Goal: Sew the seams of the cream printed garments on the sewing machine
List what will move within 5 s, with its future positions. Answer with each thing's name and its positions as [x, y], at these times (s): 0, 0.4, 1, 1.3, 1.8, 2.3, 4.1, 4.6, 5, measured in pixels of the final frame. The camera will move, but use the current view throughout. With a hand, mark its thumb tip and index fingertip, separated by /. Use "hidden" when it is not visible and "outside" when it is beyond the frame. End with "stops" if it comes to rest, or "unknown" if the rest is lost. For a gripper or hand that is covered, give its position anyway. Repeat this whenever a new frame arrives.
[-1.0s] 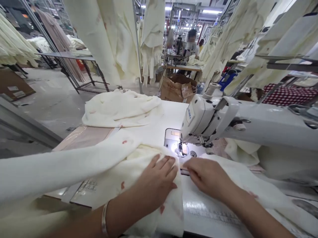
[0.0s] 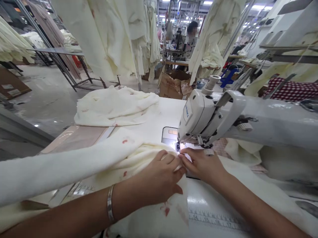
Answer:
cream printed garment: [139, 175] [140, 175] [143, 180] [142, 179] [147, 176] hidden hidden hidden hidden
left hand: [182, 189]/[184, 168] [181, 192]/[185, 168] [175, 181]/[180, 159] [176, 175]/[181, 155] [176, 177]/[184, 156] unknown
right hand: [184, 155]/[184, 154] [191, 158]/[191, 158] [188, 155]/[188, 157] [197, 151]/[197, 155] [195, 154]/[196, 155] [191, 160]/[188, 158] unknown

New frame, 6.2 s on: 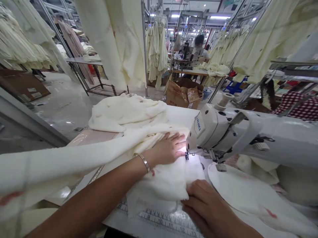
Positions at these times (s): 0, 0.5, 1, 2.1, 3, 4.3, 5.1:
cream printed garment: [152, 162] [149, 160] [152, 153] [149, 152] [149, 152] [152, 144] [154, 142]
left hand: [183, 152]/[182, 148] [180, 204]/[182, 185] [179, 191]/[178, 191] [182, 170]/[183, 161] [180, 174]/[183, 176] [184, 166]/[183, 161] [183, 167]/[182, 171]
right hand: [189, 203]/[183, 204] [193, 203]/[187, 204] [193, 203]/[190, 200] [189, 195]/[181, 189] [189, 186]/[184, 185] [191, 174]/[187, 173] [192, 175]/[186, 171]

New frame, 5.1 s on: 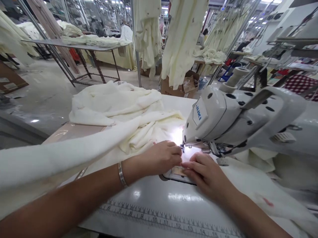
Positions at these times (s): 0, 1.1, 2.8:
cream printed garment: [147, 136] [148, 173] [123, 219]
left hand: [180, 161]/[179, 165] [144, 169]/[133, 156] [138, 155]/[135, 160]
right hand: [188, 169]/[182, 165] [209, 159]/[204, 158] outside/[167, 237]

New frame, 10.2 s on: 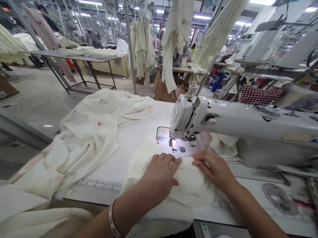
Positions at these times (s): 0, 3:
rounded cream pocket piece: [189, 180] [166, 184]
cream printed fabric panel: [152, 198] [148, 186]
left hand: [177, 181]/[181, 161] [179, 185]/[175, 167]
right hand: [196, 160]/[193, 160] [192, 207]/[185, 200]

